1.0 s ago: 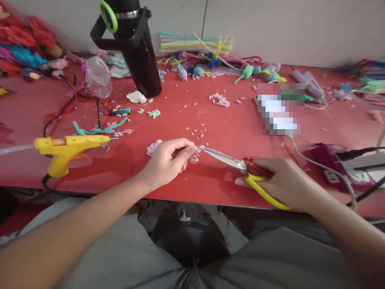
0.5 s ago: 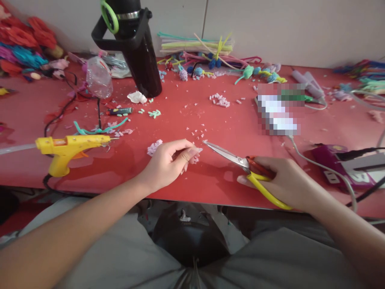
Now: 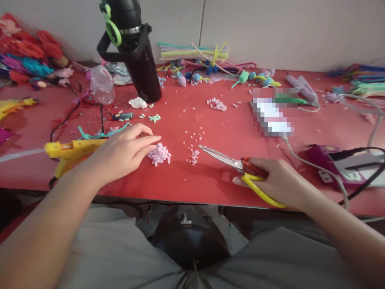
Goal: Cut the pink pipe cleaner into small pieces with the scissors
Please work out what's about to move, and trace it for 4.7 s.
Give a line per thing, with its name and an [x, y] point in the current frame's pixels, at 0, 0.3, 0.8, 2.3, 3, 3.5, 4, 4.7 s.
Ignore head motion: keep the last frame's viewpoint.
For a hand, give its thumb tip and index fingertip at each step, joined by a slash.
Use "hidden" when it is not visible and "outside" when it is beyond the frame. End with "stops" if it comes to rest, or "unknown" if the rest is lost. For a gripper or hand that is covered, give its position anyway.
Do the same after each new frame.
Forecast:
scissors with yellow and red handles: [241, 166] [238, 166] [236, 165] [230, 167] [243, 139] [241, 135] [235, 139] [240, 161]
small pink pipe cleaner piece: [183, 149] [174, 148] hidden hidden hidden hidden hidden hidden
small pink pipe cleaner piece: hidden hidden hidden hidden [209, 153] [210, 154] [208, 162] [190, 147]
left hand: [151, 144]/[159, 140] [157, 135]/[161, 132] [171, 147]/[174, 149] [213, 101]/[209, 104] [211, 148]/[203, 153] [212, 150]/[205, 156] [208, 158]/[203, 165] [189, 143]/[180, 161]
right hand: [234, 180]/[262, 178] [229, 178]/[258, 178] [230, 178]/[255, 179] [228, 176]/[248, 176] [219, 158]/[235, 163] [212, 156]/[230, 158] [209, 167]/[226, 162] [231, 176]/[255, 174]

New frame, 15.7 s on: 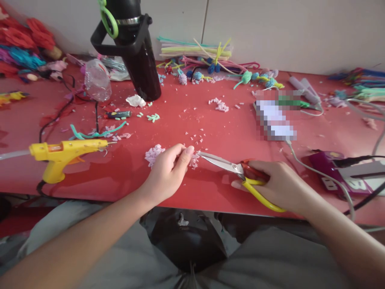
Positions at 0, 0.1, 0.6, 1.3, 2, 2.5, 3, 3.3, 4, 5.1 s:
scissors with yellow and red handles: [241, 170] [241, 170] [240, 170] [240, 170] [241, 169] [241, 170] [240, 171] [240, 168] [236, 170] [237, 159]
small pink pipe cleaner piece: [196, 153] [195, 154] [196, 154] [196, 154] [194, 153] [194, 154] [194, 155] [186, 159] hidden hidden
left hand: [193, 149]/[182, 167] [193, 149]/[182, 167] [194, 149]/[184, 166] [194, 149]/[184, 166] [190, 146]/[180, 166] [191, 146]/[179, 166] [193, 148]/[180, 166] [183, 153]/[168, 171] [178, 116]/[172, 122] [207, 86]/[205, 89]
right hand: [233, 182]/[262, 181] [232, 183]/[263, 180] [232, 183]/[262, 181] [232, 183]/[261, 181] [234, 183]/[263, 181] [233, 184]/[260, 182] [232, 183]/[260, 181] [232, 181]/[262, 180] [229, 179]/[256, 180] [230, 171]/[255, 175]

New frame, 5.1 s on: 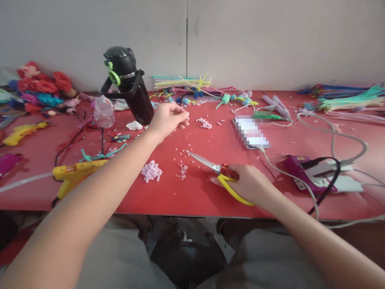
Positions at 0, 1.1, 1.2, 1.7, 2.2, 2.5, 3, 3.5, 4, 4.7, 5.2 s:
scissors with yellow and red handles: [220, 169] [215, 156] [216, 156] [216, 157] [214, 158] [219, 156] [224, 174] [219, 177] stops
small pink pipe cleaner piece: [188, 117] [192, 178] [193, 178] [192, 179] [193, 180] [183, 173] [176, 166] stops
left hand: [188, 114]/[186, 116] [191, 176]/[190, 180] [191, 176]/[190, 179] [189, 181]/[190, 182] [192, 181]/[190, 184] [183, 172]/[180, 180] [173, 162]/[170, 176] [175, 163]/[170, 176] [175, 164]/[168, 178] [174, 163]/[169, 177] [172, 161]/[168, 178]
right hand: [214, 180]/[235, 182] [193, 179]/[212, 178] [194, 177]/[213, 177] [193, 178]/[212, 176] [191, 183]/[211, 179] [201, 173]/[222, 177] [218, 188]/[241, 185] [213, 189]/[238, 186] stops

